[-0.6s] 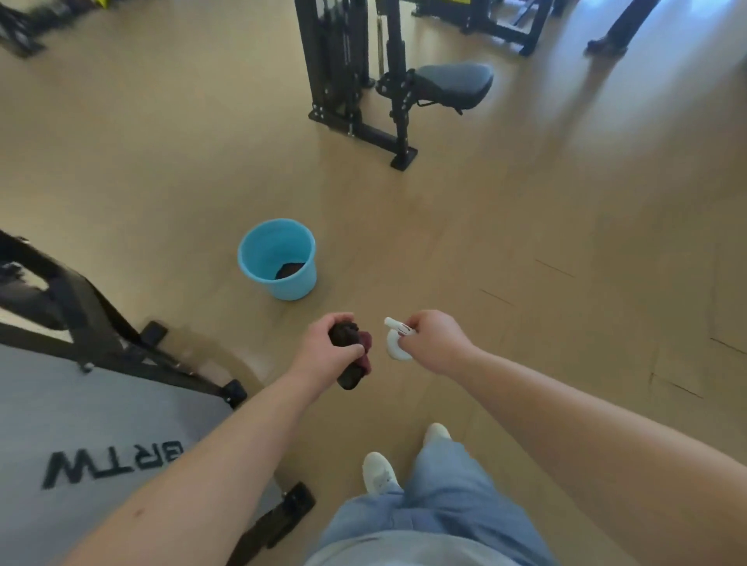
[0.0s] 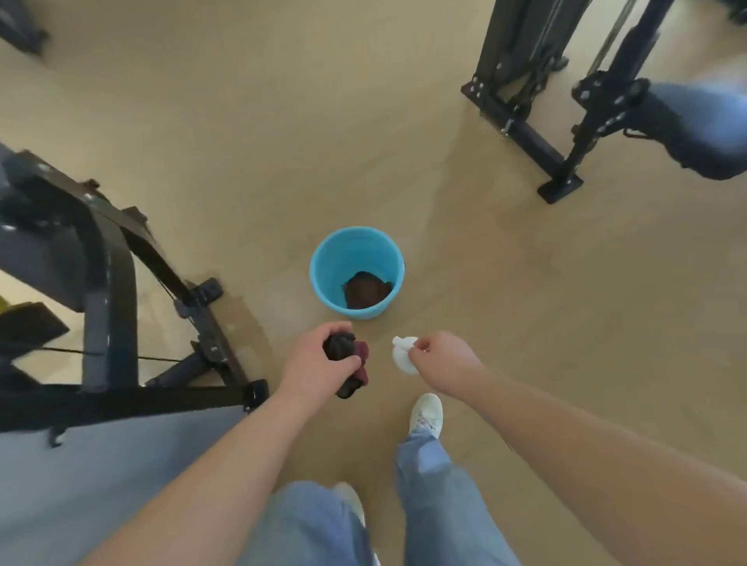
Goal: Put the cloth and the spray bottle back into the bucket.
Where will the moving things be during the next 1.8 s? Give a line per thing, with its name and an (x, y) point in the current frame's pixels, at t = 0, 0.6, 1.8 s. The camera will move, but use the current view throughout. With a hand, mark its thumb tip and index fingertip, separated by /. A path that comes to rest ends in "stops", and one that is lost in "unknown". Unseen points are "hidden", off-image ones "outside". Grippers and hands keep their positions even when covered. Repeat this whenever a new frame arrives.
dark gray and maroon cloth: (348, 362) (362, 321) (358, 265)
white spray bottle: (405, 355) (393, 331) (374, 313)
left hand: (361, 357)/(353, 325) (367, 318)/(366, 299) (339, 268)/(342, 252)
right hand: (422, 349)/(420, 362) (401, 342)/(397, 337) (367, 268)/(370, 258)

